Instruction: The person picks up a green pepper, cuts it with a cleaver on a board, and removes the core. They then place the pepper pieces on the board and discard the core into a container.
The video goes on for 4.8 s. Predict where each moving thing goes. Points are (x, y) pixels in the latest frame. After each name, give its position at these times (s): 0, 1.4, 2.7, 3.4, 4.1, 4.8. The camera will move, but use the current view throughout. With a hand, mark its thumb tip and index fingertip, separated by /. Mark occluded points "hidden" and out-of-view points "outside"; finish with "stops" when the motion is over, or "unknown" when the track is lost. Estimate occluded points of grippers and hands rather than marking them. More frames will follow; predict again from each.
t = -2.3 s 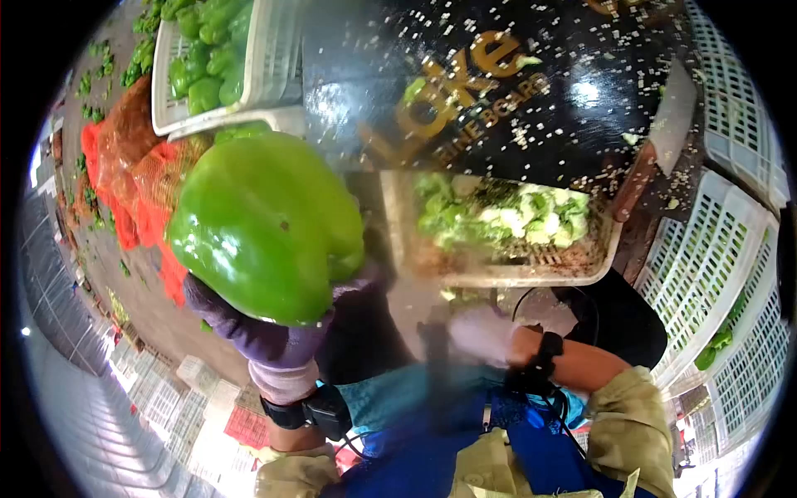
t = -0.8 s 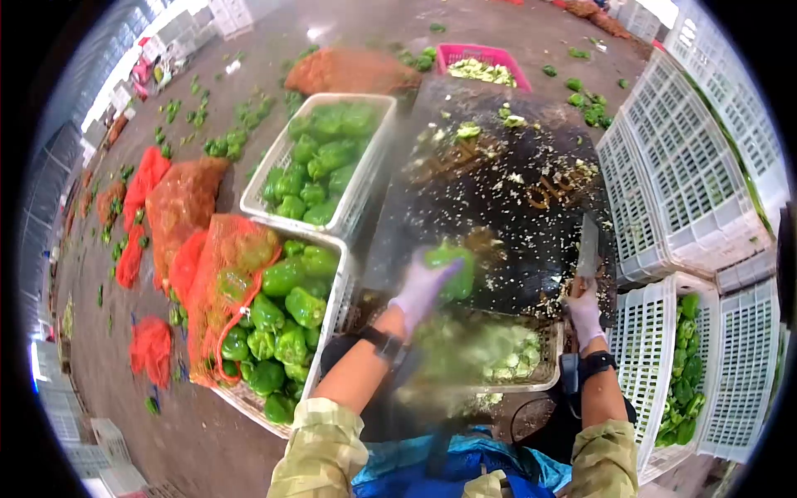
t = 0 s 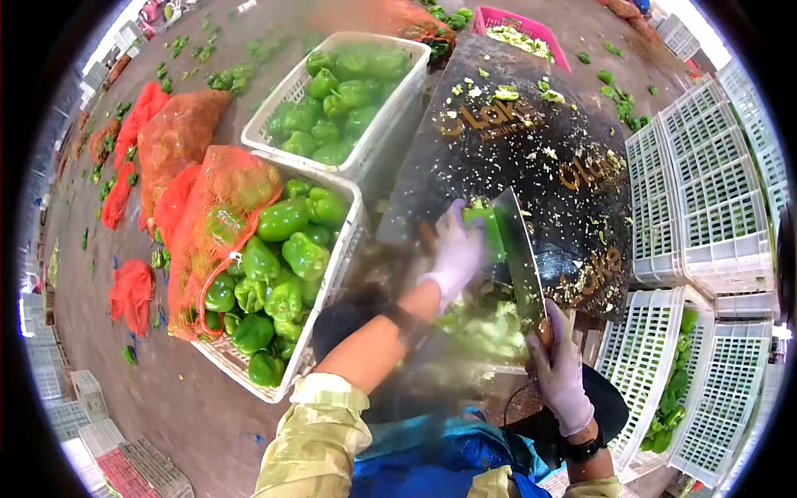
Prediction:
cleaver with wooden handle: (523, 268) (470, 198) (495, 224) (521, 212) (500, 222) (533, 241)
green bell pepper: (483, 234) (473, 207) (538, 180) stops
left hand: (478, 223)/(459, 202) (449, 194)/(440, 190) (280, 233)/(278, 203) (294, 240)/(274, 223) (288, 242)/(273, 213) (438, 213)/(404, 173)
right hand: (535, 338)/(550, 301) (487, 255)/(493, 236) (510, 281)/(519, 257) (536, 270)/(544, 244) (516, 280)/(526, 244) (530, 290)/(529, 272)

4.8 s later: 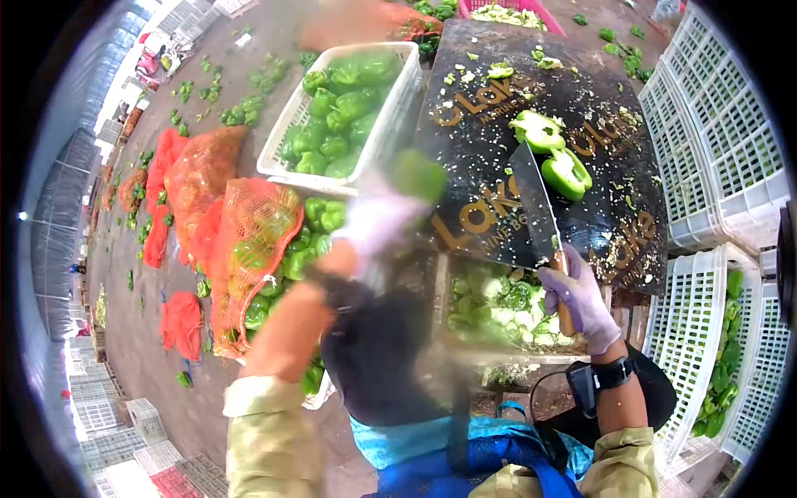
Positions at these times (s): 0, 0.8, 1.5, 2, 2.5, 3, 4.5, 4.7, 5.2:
cleaver with wooden handle: (538, 218) (550, 234) (550, 253) (508, 213) (496, 207) (535, 163) (519, 212) (517, 214) (548, 201)
green bell pepper: (418, 177) (514, 219) (517, 222) (493, 210) (498, 206) (431, 200) (474, 313) stops
green bell pepper: hidden hidden hidden hidden hidden hidden (330, 322) (326, 304) (435, 208)
left hand: (430, 206)/(394, 173) (534, 249)/(494, 203) (525, 261)/(497, 211) (510, 224)/(479, 202) (496, 211)/(471, 204) (440, 225)/(428, 193) (329, 307)/(307, 289) (328, 308)/(313, 285) (433, 217)/(437, 184)
right hand: (544, 272)/(545, 252) (547, 279)/(551, 257) (582, 327)/(590, 293) (537, 270)/(542, 254) (526, 260)/(531, 241) (568, 224)/(570, 203) (540, 268)/(544, 244) (536, 277)/(545, 246) (564, 257)/(572, 233)

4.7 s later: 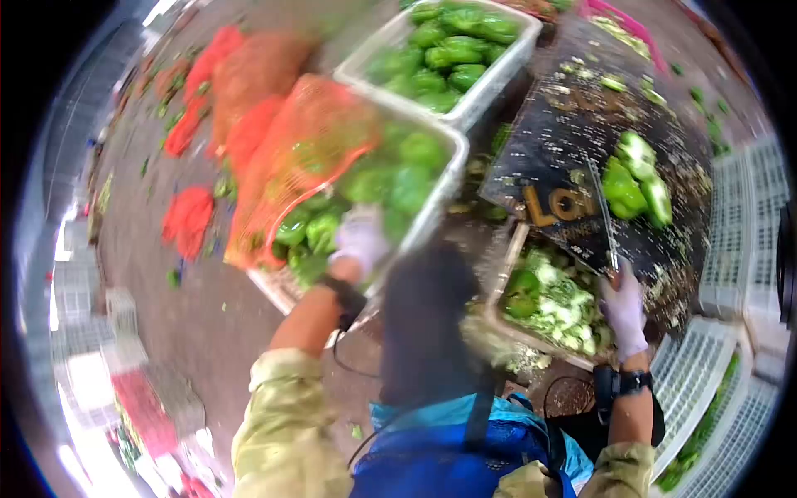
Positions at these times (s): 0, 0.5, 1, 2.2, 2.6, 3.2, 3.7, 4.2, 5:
cleaver with wooden handle: (604, 218) (640, 219) (656, 240) (641, 200) (604, 206) (613, 205) (636, 224) (633, 238) (635, 179)
green bell pepper: (380, 237) (569, 184) (606, 225) (598, 188) (643, 202) stops
green bell pepper: hidden hidden hidden hidden hidden (367, 161) (600, 213) (595, 209) (606, 196)
left hand: (385, 241)/(373, 211) (570, 190)/(581, 161) (604, 218)/(597, 216) (598, 197)/(597, 194) (405, 184)/(397, 145) (383, 176)/(355, 145) (602, 209)/(582, 178) (585, 200)/(576, 180) (591, 193)/(578, 161)
right hand: (602, 281)/(616, 257) (638, 274)/(646, 256) (646, 298)/(650, 283) (633, 251)/(637, 242) (611, 262)/(614, 248) (613, 258)/(625, 240) (635, 284)/(643, 266) (632, 306)/(641, 285) (632, 235)/(642, 219)

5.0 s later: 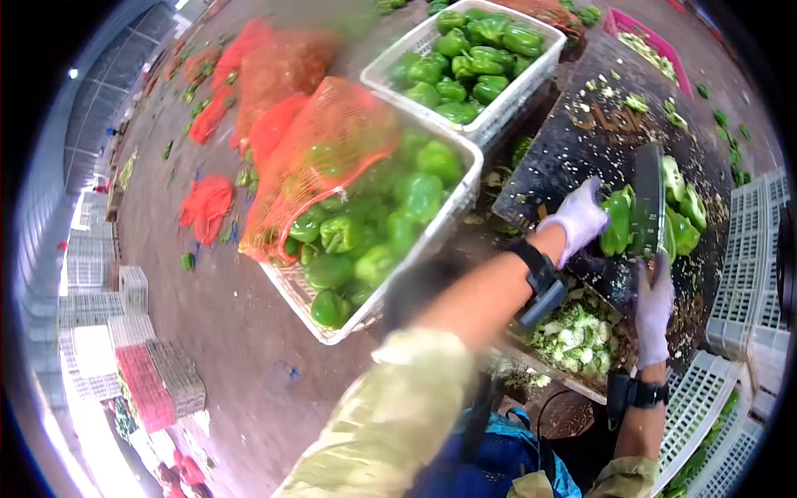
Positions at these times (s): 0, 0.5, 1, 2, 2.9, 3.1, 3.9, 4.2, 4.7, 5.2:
cleaver with wooden handle: (649, 205) (618, 221) (620, 229) (618, 225) (587, 207) (594, 224) (620, 230) (639, 241) (627, 246) (624, 256)
green bell pepper: (618, 220) (659, 224) stops
green bell pepper: hidden (427, 186) (520, 184) (598, 233) (630, 197) stops
green bell pepper: hidden hidden hidden hidden hidden (404, 240) (599, 219) (599, 233) (593, 233) (588, 231)
left hand: (603, 217)/(593, 182) (444, 196)/(412, 163) (541, 171)/(526, 149) (591, 223)/(581, 205) (410, 195)/(409, 177) (419, 230)/(401, 208) (608, 223)/(593, 187) (596, 236)/(582, 205) (592, 236)/(580, 208) (587, 233)/(577, 206)
right hand: (640, 263)/(653, 247) (617, 276)/(628, 259) (618, 278)/(628, 264) (625, 299)/(635, 287) (604, 275)/(607, 254) (605, 279)/(609, 263) (617, 283)/(629, 269) (634, 306)/(645, 291) (628, 312)/(638, 301) (624, 319)/(636, 310)

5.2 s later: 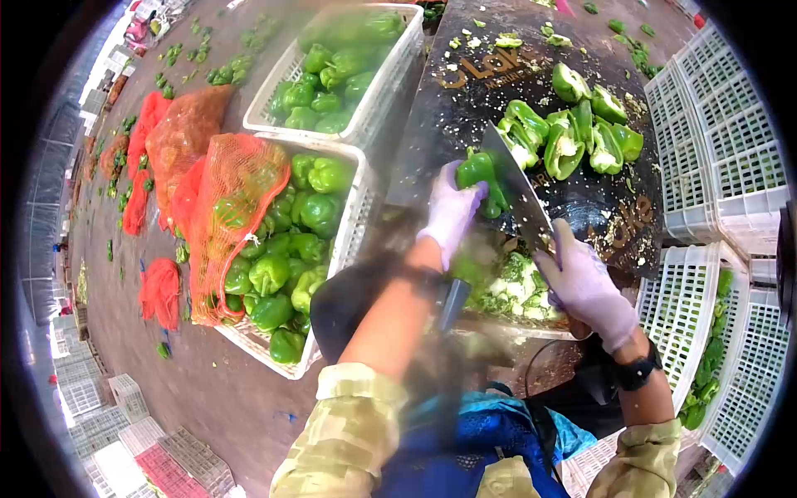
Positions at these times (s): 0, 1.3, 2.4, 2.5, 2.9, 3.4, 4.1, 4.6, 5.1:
cleaver with wooden handle: (518, 190) (601, 218) (591, 277) (620, 259) (504, 254) (532, 157) (535, 165) (546, 197) (547, 214)
green bell pepper: (483, 182) (546, 201) (532, 239) (545, 218) (582, 179) stops
green bell pepper: hidden hidden hidden hidden hidden (278, 310) (309, 204) (497, 187) (505, 187)
left hand: (482, 184)/(466, 162) (528, 201)/(541, 179) (544, 250)/(526, 220) (562, 220)/(548, 202) (327, 162)/(336, 145) (284, 322)/(253, 294) (298, 193)/(324, 182) (504, 181)/(475, 156) (505, 181)/(482, 159)
right hand: (544, 253)/(556, 239) (594, 298)/(608, 277) (584, 344)/(594, 330) (605, 328)/(611, 314) (541, 312)/(543, 286) (557, 206)/(563, 185) (556, 221)/(562, 197) (557, 257)/(563, 233) (557, 283)/(567, 260)

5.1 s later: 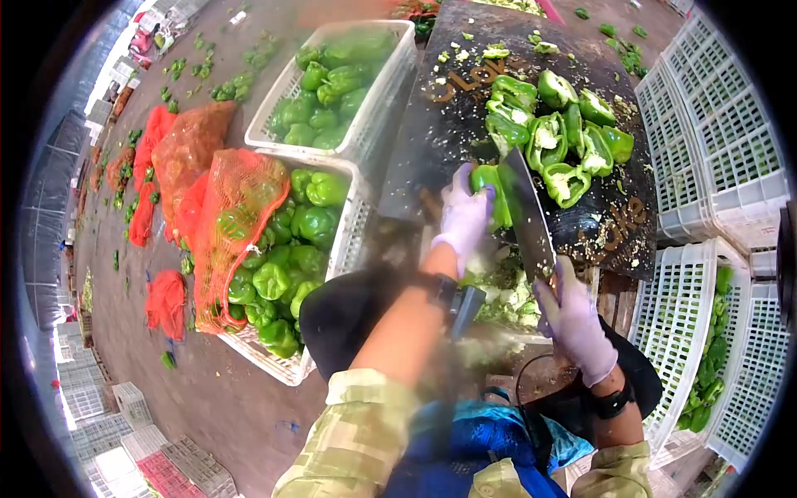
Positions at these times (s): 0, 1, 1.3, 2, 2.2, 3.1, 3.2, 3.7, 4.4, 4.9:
cleaver with wooden handle: (529, 218) (445, 206) (488, 177) (498, 181) (507, 184) (519, 229) (511, 219) (483, 167) (417, 197) (507, 170)
green bell pepper: (493, 195) (517, 170) (517, 170) (517, 170) (517, 170) (517, 170) (517, 170) hidden hidden hidden
green bell pepper: hidden hidden (282, 339) (449, 169) (478, 181) (487, 199) (481, 197) (475, 174) (452, 170) (452, 170)
left hand: (489, 189)/(467, 169) (276, 293)/(274, 276) (288, 348)/(274, 323) (452, 198)/(431, 132) (486, 203)/(458, 164) (472, 222)/(476, 174) (469, 224)/(470, 178) (477, 201)/(454, 159) (285, 277)/(276, 256) (281, 264)/(271, 238)
right hand: (541, 286)/(551, 263) (481, 256)/(484, 233) (510, 223)/(522, 195) (524, 231)/(532, 209) (530, 237)/(537, 214) (528, 301)/(535, 282) (521, 292)/(528, 275) (500, 224)/(509, 200) (459, 243)/(464, 213) (523, 225)/(534, 203)

